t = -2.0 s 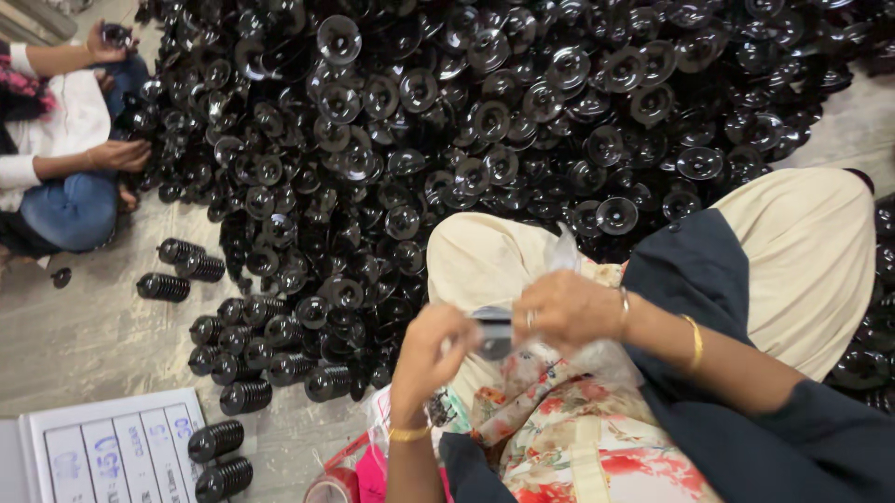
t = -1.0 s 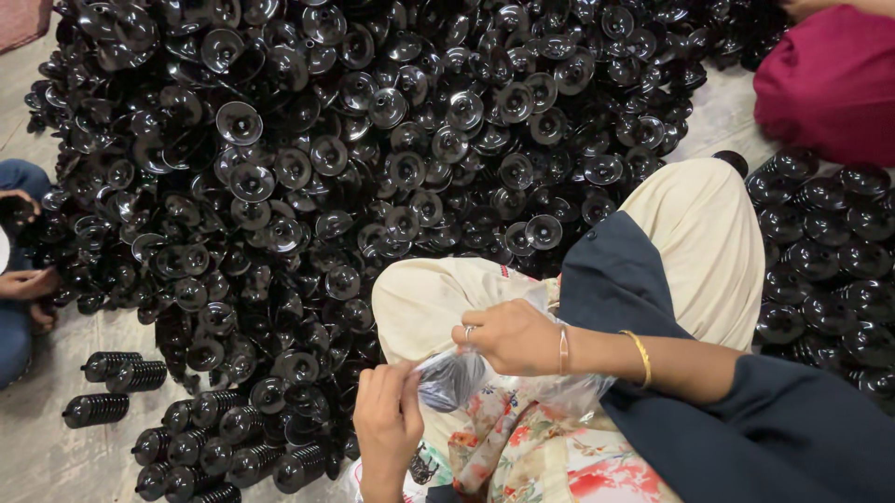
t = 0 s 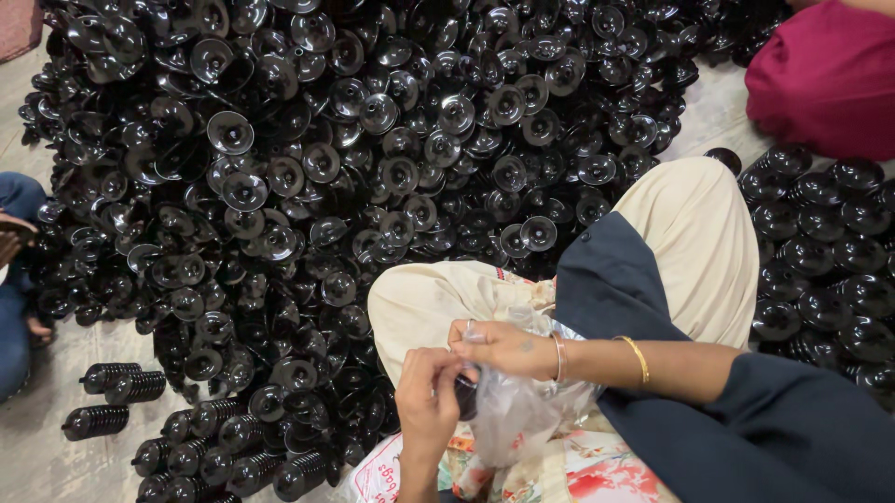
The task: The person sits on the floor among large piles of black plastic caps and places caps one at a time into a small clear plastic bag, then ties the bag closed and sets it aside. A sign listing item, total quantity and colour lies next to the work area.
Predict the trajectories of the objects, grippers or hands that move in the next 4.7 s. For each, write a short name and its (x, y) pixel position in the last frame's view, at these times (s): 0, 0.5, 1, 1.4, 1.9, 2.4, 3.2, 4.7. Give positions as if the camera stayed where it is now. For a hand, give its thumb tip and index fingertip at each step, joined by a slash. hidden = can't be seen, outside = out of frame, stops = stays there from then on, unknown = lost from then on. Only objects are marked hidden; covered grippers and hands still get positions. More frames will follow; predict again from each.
stack of black plastic caps: (463, 394) (463, 389) (454, 349) (455, 371) (437, 347) (446, 368) (471, 404) (467, 396)
clear plastic bag: (478, 388) (479, 386) (457, 357) (465, 379) (446, 356) (458, 367) (476, 388) (467, 388)
crumpled translucent plastic bag: (566, 374) (584, 331) (523, 247) stops
left hand: (451, 365)/(452, 358) (441, 374)/(446, 363) (450, 383)/(450, 377) (447, 381)/(445, 376) (432, 398)/(432, 381) (457, 396)/(456, 378) (442, 399)/(447, 378) (445, 386)/(440, 376)
right hand: (453, 351)/(459, 360) (454, 363)/(456, 363) (464, 373)/(449, 357) (456, 371)/(442, 360) (470, 353)/(448, 344) (451, 370)/(454, 369) (454, 381)/(442, 360) (455, 380)/(438, 360)

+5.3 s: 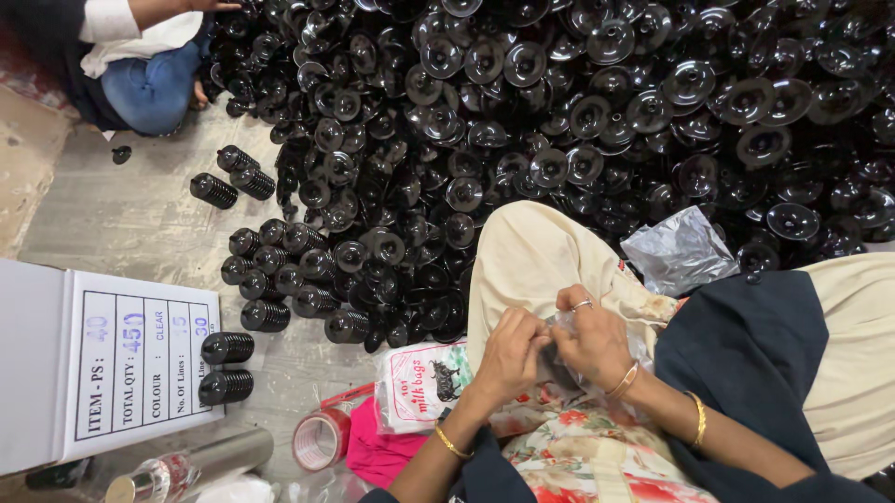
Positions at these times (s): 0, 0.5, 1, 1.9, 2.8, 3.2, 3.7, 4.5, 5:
stack of black plastic caps: (557, 358) (532, 347) hidden hidden hidden hidden hidden hidden hidden
clear plastic bag: (559, 349) (536, 350) hidden hidden hidden hidden hidden hidden hidden
stack of black plastic caps: (227, 348) (227, 348) (227, 348) (215, 349) (243, 352) (277, 348) (262, 362) (532, 259) (524, 257)
clear plastic bag: (632, 356) (613, 389) (625, 334) (613, 343) (599, 345) (605, 344) (633, 333) (638, 343) (592, 330)
left hand: (543, 339)/(538, 334) (487, 319)/(490, 319) unknown
right hand: (557, 325)/(563, 303) (565, 320)/(570, 301) (603, 286)/(602, 268) (607, 291)/(607, 279) (581, 299)/(575, 295) (594, 290)/(585, 289) (621, 279)/(615, 278) (639, 280)/(634, 269) (598, 295)/(595, 287)

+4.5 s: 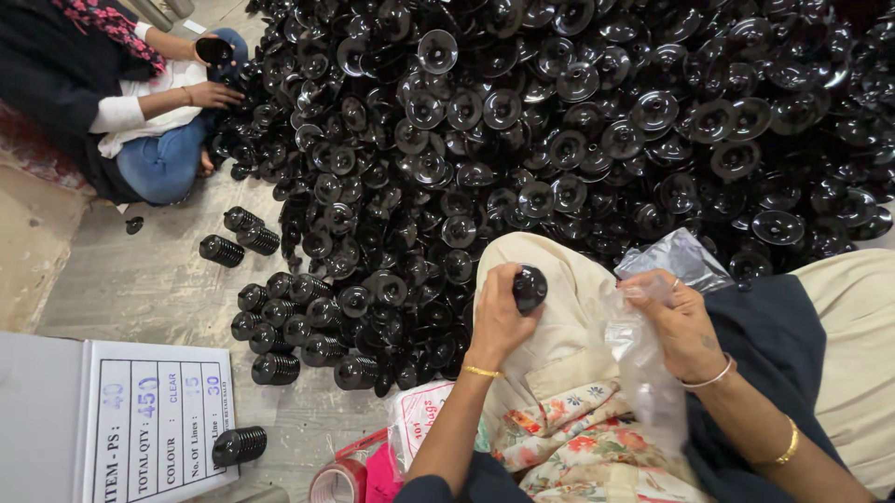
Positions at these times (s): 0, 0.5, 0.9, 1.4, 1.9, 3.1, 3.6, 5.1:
stack of black plastic caps: (527, 288) (517, 287) (517, 287) (517, 287) (517, 287) (538, 347) (563, 344) (555, 352)
clear plastic bag: (640, 361) (592, 351) (587, 364) (582, 380) (557, 377) (549, 354) (572, 351) (562, 338)
left hand: (541, 305)/(518, 266) (566, 322)/(541, 297) (566, 331)/(554, 327) (537, 325)/(531, 316) (498, 347)/(494, 330) (514, 357)/(515, 355) (545, 355)/(544, 334) (540, 357)/(547, 347)
right hand: (632, 298)/(627, 288) (595, 317)/(591, 309) (584, 326)/(578, 323) (592, 323)/(584, 321) (597, 346)/(610, 350) (569, 343)/(574, 333) (593, 346)/(586, 335) (582, 370)/(575, 359)

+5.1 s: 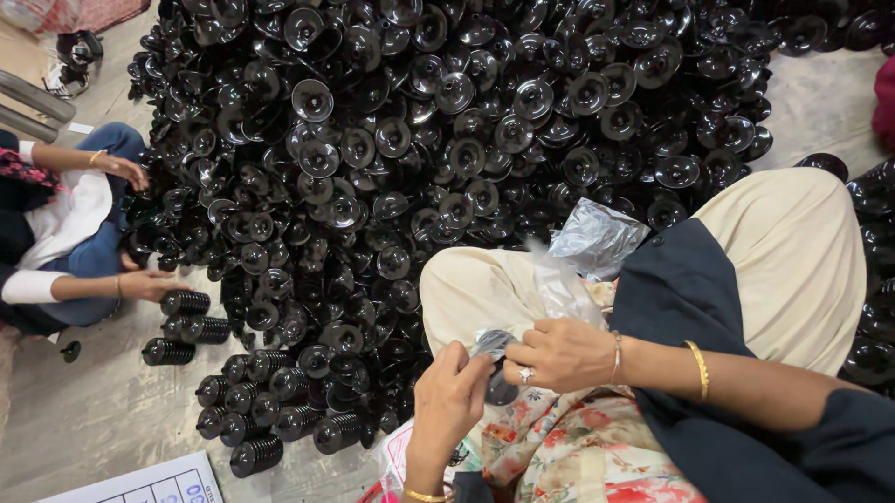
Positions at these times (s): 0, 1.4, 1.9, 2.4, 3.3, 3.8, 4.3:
stack of black plastic caps: (496, 366) (496, 353) (514, 381) (508, 372) stops
clear plastic bag: (501, 349) (510, 348) (527, 377) (514, 370) (521, 371) stops
left hand: (486, 375)/(488, 363) (455, 390)/(466, 373) (500, 375)/(506, 364) (491, 363)/(494, 350) (503, 379)/(507, 365) (498, 380)/(500, 357) (495, 379)/(497, 369)
right hand: (528, 374)/(518, 366) (511, 310)/(517, 328) (509, 349)/(510, 356) (506, 363)/(506, 360) (517, 358)/(501, 340) (512, 360)/(508, 349) (524, 352)/(520, 347)

